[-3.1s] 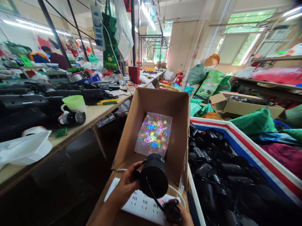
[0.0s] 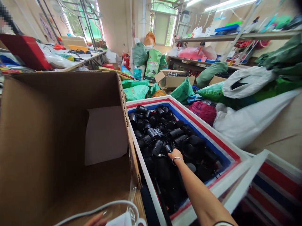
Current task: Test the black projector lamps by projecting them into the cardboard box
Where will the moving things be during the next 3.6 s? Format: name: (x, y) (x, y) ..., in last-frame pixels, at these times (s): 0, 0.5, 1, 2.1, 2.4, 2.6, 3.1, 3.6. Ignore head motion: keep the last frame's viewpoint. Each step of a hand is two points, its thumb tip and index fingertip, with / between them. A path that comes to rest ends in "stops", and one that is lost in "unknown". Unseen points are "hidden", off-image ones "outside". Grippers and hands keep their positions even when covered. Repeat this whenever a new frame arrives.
black projector lamp: (168, 150) (203, 167) outside outside outside outside outside outside
right hand: (170, 149)/(172, 148) (223, 155)/(226, 161) unknown

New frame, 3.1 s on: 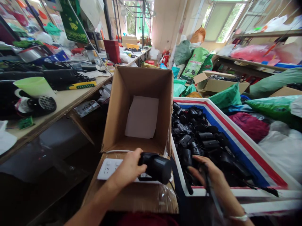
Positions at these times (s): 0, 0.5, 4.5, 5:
black projector lamp: (156, 167) (128, 137) (126, 146) (133, 148)
left hand: (145, 166)/(147, 161) (121, 152)/(116, 145) (120, 144)/(116, 138) (122, 144)/(119, 142)
right hand: (189, 168)/(191, 159) (170, 175)/(171, 176) unknown

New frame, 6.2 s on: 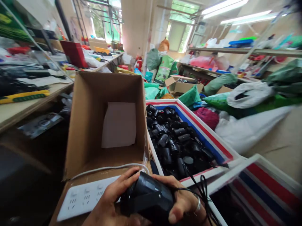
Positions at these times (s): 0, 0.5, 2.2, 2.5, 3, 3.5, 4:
black projector lamp: (149, 197) (196, 220) hidden hidden hidden hidden hidden
black projector lamp: hidden hidden (163, 173) (159, 186) (142, 178) (114, 154) (112, 155)
left hand: (137, 222)/(138, 177) (157, 221)/(159, 184) (154, 189)/(152, 165) (144, 200)/(145, 176) (128, 189)/(129, 177) (98, 171)/(96, 162) (99, 170)/(96, 160)
right hand: outside/(149, 179) outside/(200, 193) unknown

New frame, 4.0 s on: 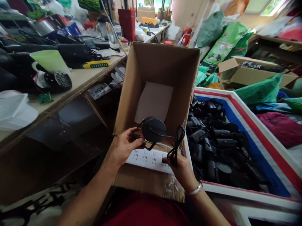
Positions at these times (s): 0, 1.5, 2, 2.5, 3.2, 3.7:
black projector lamp: (154, 130) (155, 133) (155, 134) (155, 135) (156, 137) (173, 147)
left hand: (146, 138)/(141, 130) (146, 141)/(143, 131) (146, 142)/(143, 132) (146, 144)/(142, 134) (153, 151)/(151, 141) (163, 164)/(168, 150)

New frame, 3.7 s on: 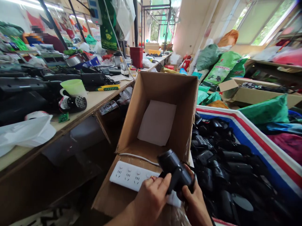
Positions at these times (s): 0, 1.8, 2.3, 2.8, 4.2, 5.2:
black projector lamp: hidden (201, 180) (222, 173) (193, 188) (178, 194) (158, 155)
left hand: (166, 192)/(171, 175) (167, 176)/(162, 169) (179, 183)/(174, 174) (178, 181)/(183, 180) (165, 190)/(169, 178) (147, 162)/(140, 153)
right hand: (182, 184)/(183, 167) (197, 162)/(197, 163) (264, 147)/(254, 149) outside/(268, 180) (191, 178)/(192, 169) (171, 187)/(167, 185)

